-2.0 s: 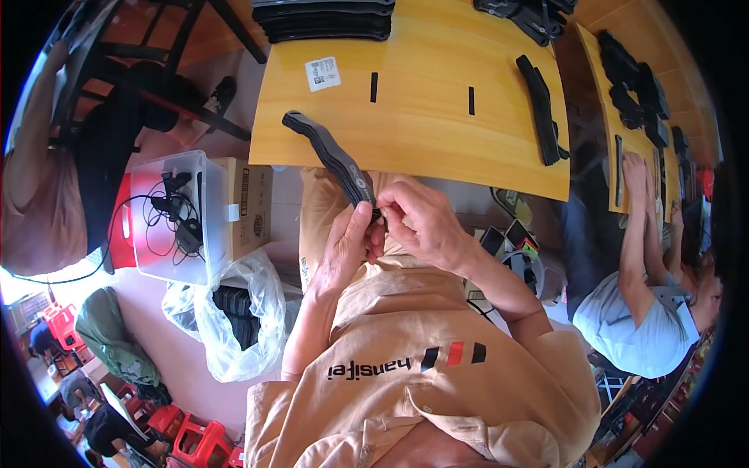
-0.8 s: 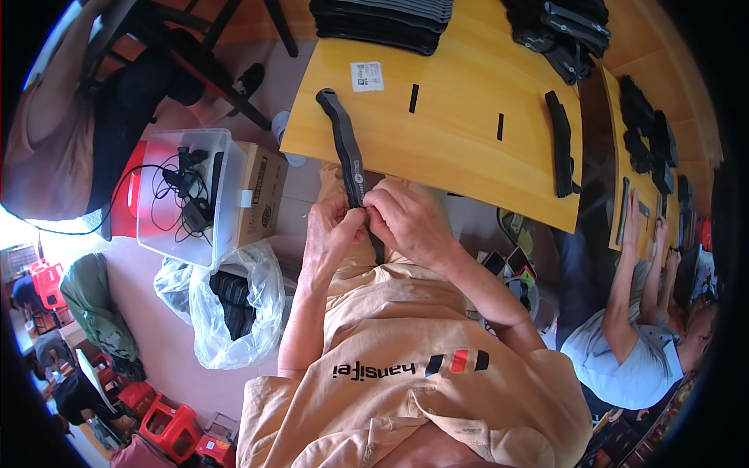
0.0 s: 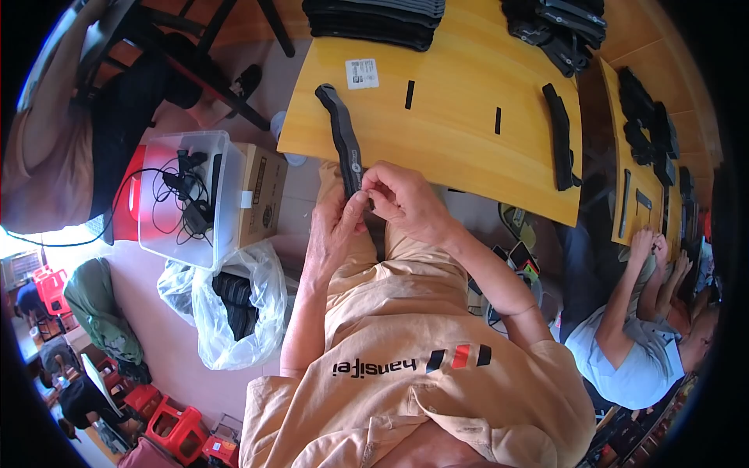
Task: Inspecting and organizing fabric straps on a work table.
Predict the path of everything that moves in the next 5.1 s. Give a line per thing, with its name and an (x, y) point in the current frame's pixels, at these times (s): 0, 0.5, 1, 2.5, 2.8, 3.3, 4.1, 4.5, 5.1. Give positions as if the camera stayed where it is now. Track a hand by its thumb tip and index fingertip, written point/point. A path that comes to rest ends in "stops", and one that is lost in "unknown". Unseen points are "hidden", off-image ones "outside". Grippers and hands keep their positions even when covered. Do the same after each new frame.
bundle of gray fabric straps: (345, 142) (342, 145) (357, 143) (370, 135) (364, 145) (362, 153) (389, 175) (388, 173) (376, 231)
left hand: (358, 193)/(364, 203) (359, 196)/(361, 202) (362, 194)/(359, 211) (383, 188)/(360, 199) (373, 195)/(355, 202) (353, 197)/(346, 216) (350, 203)/(360, 225) (366, 205)/(374, 228) (326, 250)/(319, 283)
right hand: (371, 194)/(372, 188) (372, 196)/(372, 192) (379, 203)/(380, 192) (396, 192)/(394, 190) (386, 200)/(388, 203) (372, 209)/(382, 198) (397, 184)/(401, 200) (383, 211)/(391, 217) (467, 185)/(458, 185)

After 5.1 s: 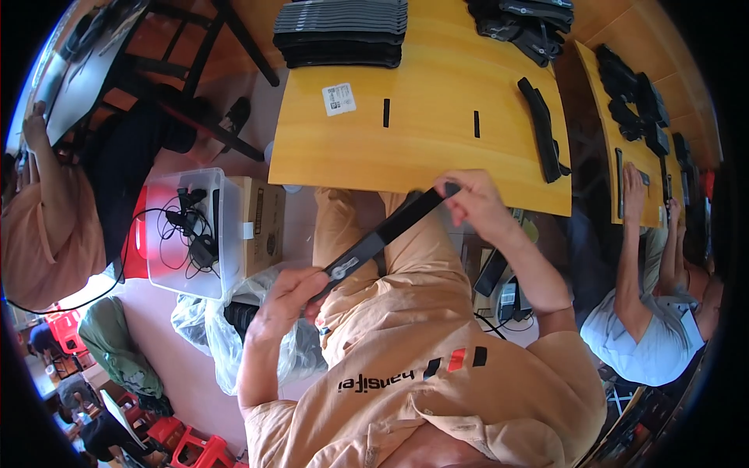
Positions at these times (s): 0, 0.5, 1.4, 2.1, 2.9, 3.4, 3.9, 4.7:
bundle of gray fabric straps: (365, 249) (233, 231) (336, 126) stops
gray fabric strap with logo: (412, 213) (565, 139) (499, 192) (429, 129) (424, 104) stops
left hand: (320, 273)/(319, 304) (201, 273)/(221, 296) (377, 170)/(366, 154) (386, 125)/(385, 127) (385, 95)/(374, 96) (382, 95)/(374, 94) (380, 99)/(372, 94) (364, 99)/(364, 87)
right hand: (449, 193)/(440, 194) (584, 124)/(581, 138) (519, 196)/(509, 188) (484, 144)/(479, 142) (476, 114)/(471, 108) (474, 112)/(471, 110) (480, 115)/(473, 110) (481, 116)/(474, 111)

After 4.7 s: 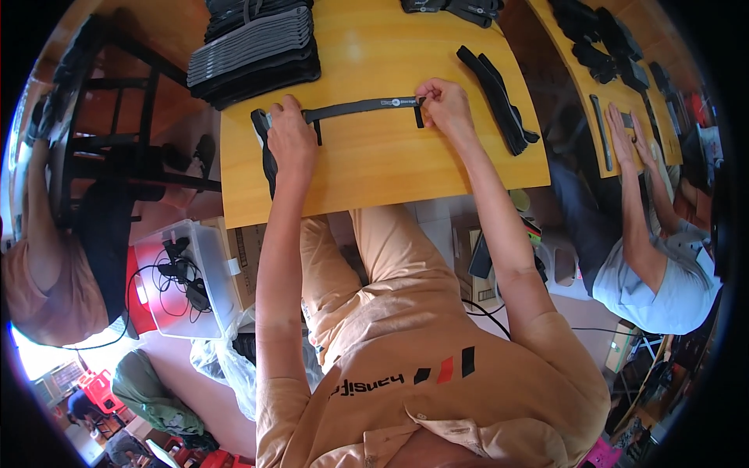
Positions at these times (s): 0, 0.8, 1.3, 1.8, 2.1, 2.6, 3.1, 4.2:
bundle of gray fabric straps: (268, 161) (268, 161) (268, 161) (268, 161) (268, 164) (275, 213) (281, 207) (278, 212)
left hand: (298, 119)/(294, 107) (359, 137)/(331, 103) outside (189, 282)/(186, 256) (273, 257)/(284, 245) (303, 232)/(322, 222) (333, 230)/(335, 218) (339, 229)/(339, 219)
right hand: (427, 99)/(418, 96) (401, 130)/(413, 98) (443, 118)/(443, 100) (317, 214)/(302, 186) (298, 219)/(278, 194) (342, 247)/(326, 229) (357, 237)/(349, 230) (363, 233)/(359, 227)

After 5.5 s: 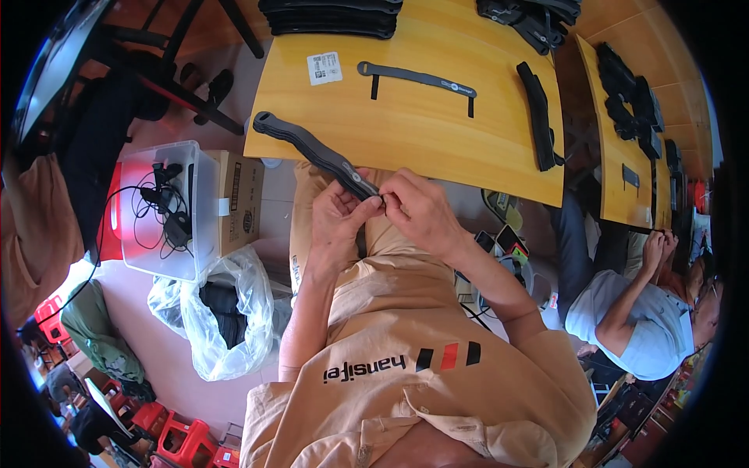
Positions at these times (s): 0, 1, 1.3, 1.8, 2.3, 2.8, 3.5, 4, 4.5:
bundle of gray fabric straps: (320, 154) (332, 154) (346, 145) (344, 148) (349, 198) (357, 183) (366, 190) (387, 216) (263, 299)
gray fabric strap with logo: hidden hidden hidden hidden hidden hidden hidden (394, 227) (513, 130)
left hand: (379, 198)/(368, 173) (369, 196)/(362, 210) (367, 204)/(365, 218) (358, 206)/(360, 224) (354, 262)/(351, 280) (340, 239)/(348, 263) (339, 227)/(359, 251) (348, 262)/(347, 290) (228, 331)/(230, 332)
right hand: (389, 200)/(391, 195) (382, 200)/(380, 194) (378, 203)/(376, 197) (370, 218)/(375, 203) (374, 266)/(379, 259) (359, 234)/(379, 234) (357, 239)/(360, 237) (415, 216)/(412, 223) (563, 135)/(554, 141)

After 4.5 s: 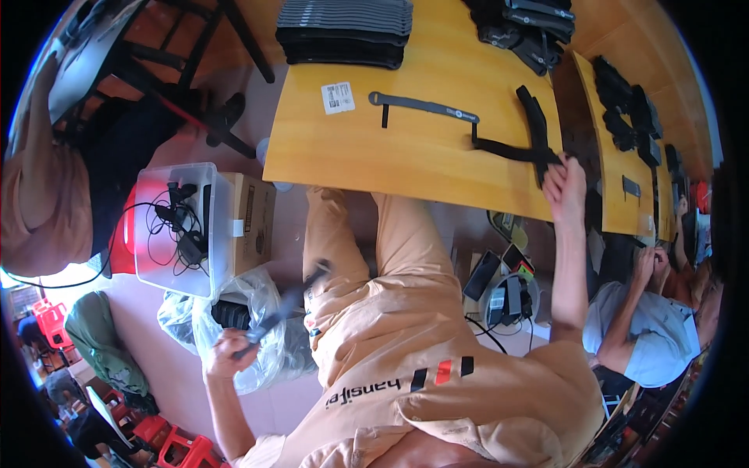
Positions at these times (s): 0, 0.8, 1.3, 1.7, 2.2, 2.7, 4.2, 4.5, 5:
bundle of gray fabric straps: (281, 314) (317, 127) stops
gray fabric strap with logo: (515, 152) (460, 212) (419, 212) (418, 164) (421, 120) stops
left hand: (244, 344)/(245, 346) (293, 170)/(330, 203) (414, 227)/(411, 224) (377, 164)/(374, 166) (371, 110)/(370, 114) (374, 105)/(366, 105) stops
right hand: (561, 154)/(553, 160) (505, 215)/(495, 211) (469, 200)/(460, 183) (476, 171)/(475, 169) (478, 135)/(476, 133) (479, 135)/(475, 126) (477, 132)/(482, 128) stops

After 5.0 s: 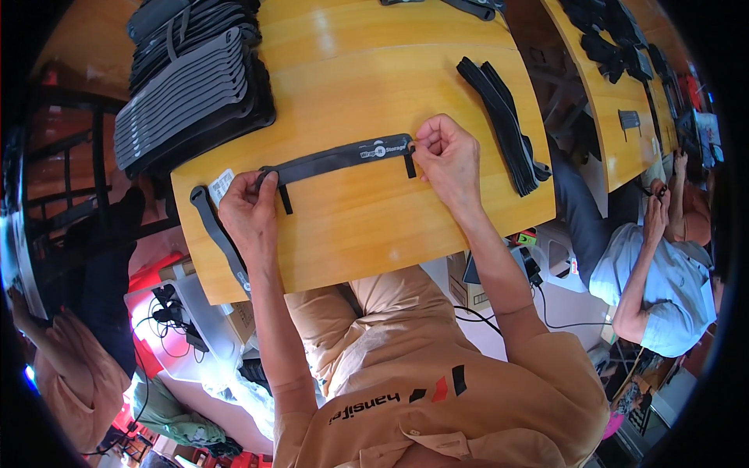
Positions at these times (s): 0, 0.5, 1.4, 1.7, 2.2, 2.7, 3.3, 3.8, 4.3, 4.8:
gray fabric strap with logo: (336, 159) (337, 158) (335, 157) (347, 159) (340, 156) (337, 156) (337, 154) (322, 167) (319, 186) (319, 186)
left hand: (271, 176)/(265, 178) (272, 172)/(263, 174) (260, 173)/(253, 173) (358, 189)/(337, 148) (375, 194)/(345, 145) (355, 189)/(347, 144) (360, 184)/(336, 142) (324, 197)/(271, 168) (255, 304)/(266, 290) (263, 291)/(283, 281)
right hand: (412, 145)/(420, 139) (413, 143)/(420, 137) (419, 144)/(415, 139) (395, 173)/(384, 144) (386, 182)/(380, 146) (376, 190)/(369, 150) (390, 184)/(392, 140) (402, 179)/(398, 143) (270, 287)/(244, 276) (276, 290)/(260, 268)

